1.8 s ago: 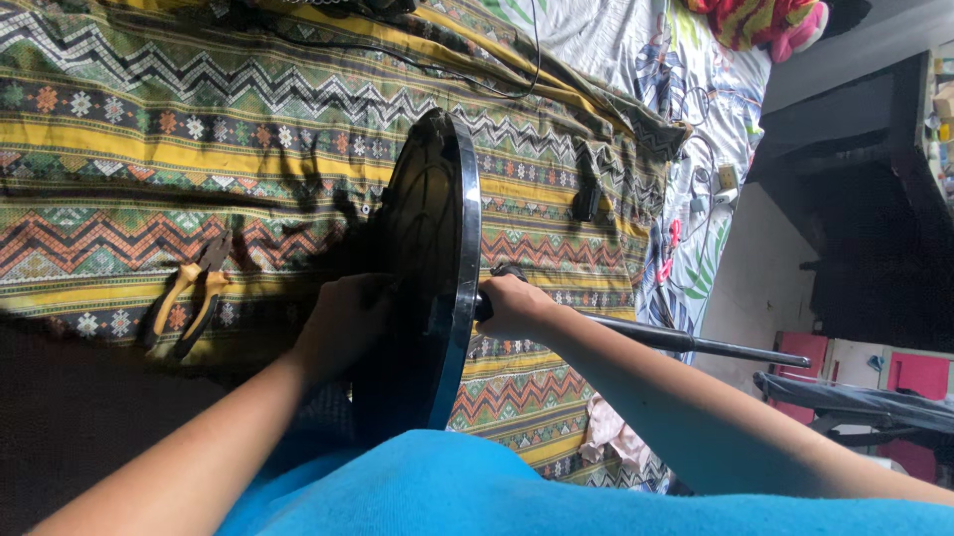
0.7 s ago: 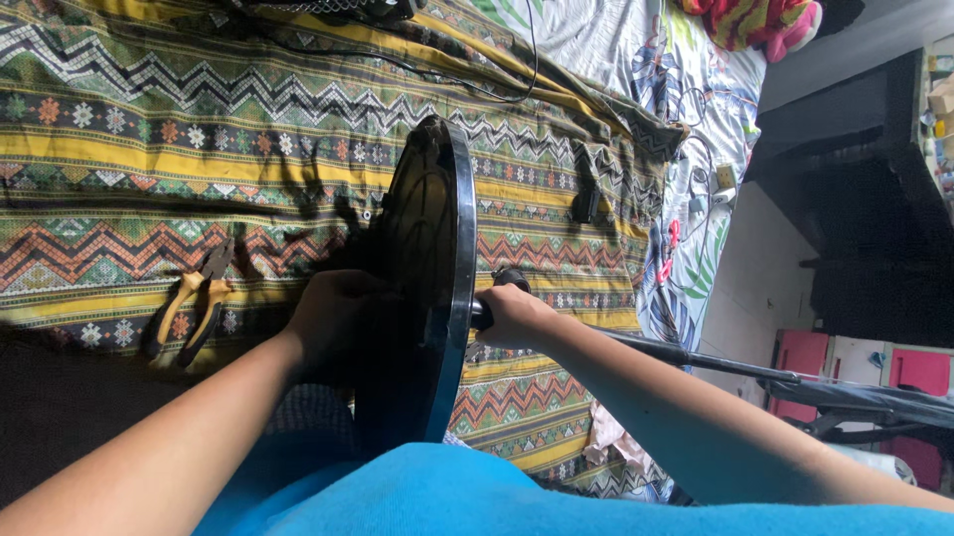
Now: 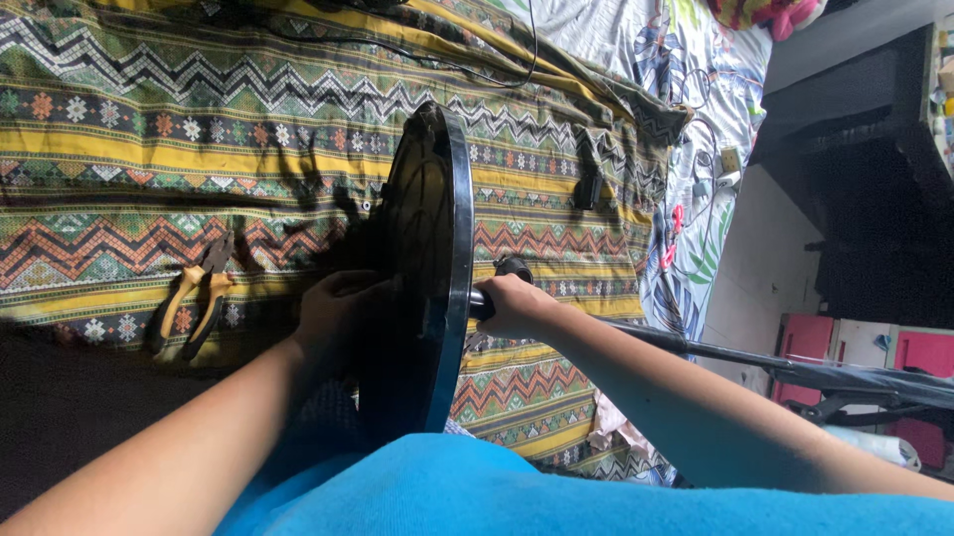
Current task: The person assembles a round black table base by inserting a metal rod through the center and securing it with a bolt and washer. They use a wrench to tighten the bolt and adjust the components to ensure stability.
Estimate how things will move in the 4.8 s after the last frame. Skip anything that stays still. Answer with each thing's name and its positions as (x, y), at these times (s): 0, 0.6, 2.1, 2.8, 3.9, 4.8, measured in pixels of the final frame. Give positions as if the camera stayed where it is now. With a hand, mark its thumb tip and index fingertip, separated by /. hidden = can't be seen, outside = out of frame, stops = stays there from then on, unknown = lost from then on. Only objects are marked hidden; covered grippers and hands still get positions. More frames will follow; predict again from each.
black telescopic metal rod: (638, 335) (639, 338) (634, 334) (613, 319) (615, 331) (616, 339)
left hand: (383, 296)/(378, 277) (380, 284)/(387, 280) (385, 300)/(397, 281) (403, 297)/(398, 296) (393, 296)/(396, 280) (385, 289)/(390, 268)

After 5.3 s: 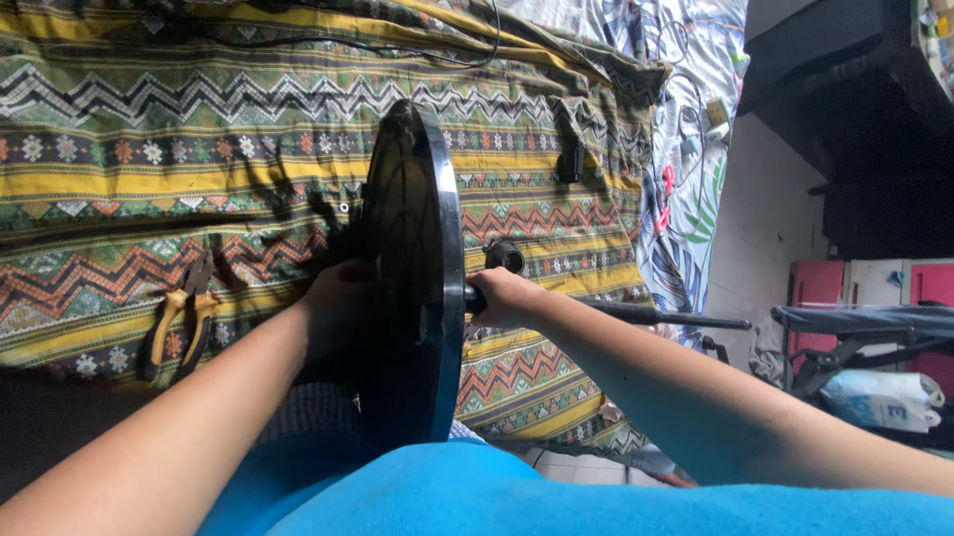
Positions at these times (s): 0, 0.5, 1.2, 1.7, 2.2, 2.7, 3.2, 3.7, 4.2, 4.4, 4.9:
black telescopic metal rod: (608, 313) (610, 317) (607, 321) (606, 321) (612, 317) (609, 313) (621, 293) (615, 316) stops
left hand: (383, 302)/(391, 292) (368, 284)/(364, 277) (377, 298)/(391, 288) (372, 287)/(368, 293) (393, 295)/(407, 274) (386, 281)/(385, 263) (372, 293)/(373, 285) (376, 306)/(380, 292) (360, 288)/(369, 291) (366, 279)/(372, 280) (353, 283)/(360, 287)
right hand: (479, 323)/(465, 300) (478, 326)/(463, 302) (474, 327)/(458, 304) (473, 330)/(455, 303) (482, 340)/(467, 291) (476, 325)/(466, 290) (456, 305)/(453, 283) (452, 318)/(449, 292) (463, 329)/(451, 301) stops

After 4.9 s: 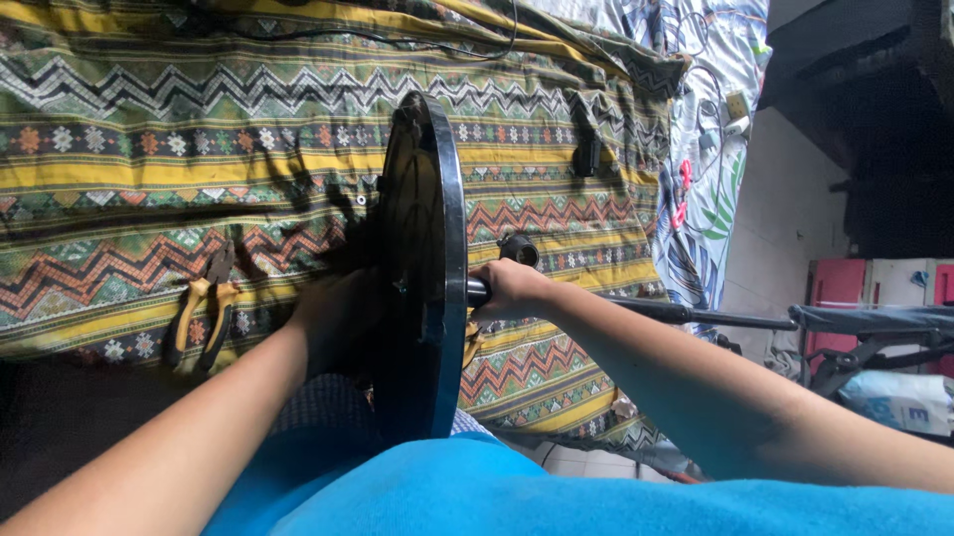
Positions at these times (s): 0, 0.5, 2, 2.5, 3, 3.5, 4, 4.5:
round black base: (422, 270) (419, 272) (404, 280) (405, 272) (435, 277) (436, 297) stops
black telescopic metal rod: (632, 308) (635, 308) (647, 295) (650, 304) (644, 292) (636, 306) (642, 308) (649, 311)
left hand: (373, 276)/(379, 279) (390, 287)/(395, 269) (402, 285)/(411, 277) (408, 279)/(405, 281) (426, 286)/(420, 278) (429, 301)/(412, 295) (426, 300)/(409, 293) (373, 243)/(376, 235)
right hand: (477, 322)/(469, 298) (476, 324)/(472, 301) (477, 317)/(473, 304) (473, 317)/(474, 303) (477, 308)/(468, 295) (474, 324)/(463, 312) (481, 336)/(482, 339) (461, 321)/(443, 305)

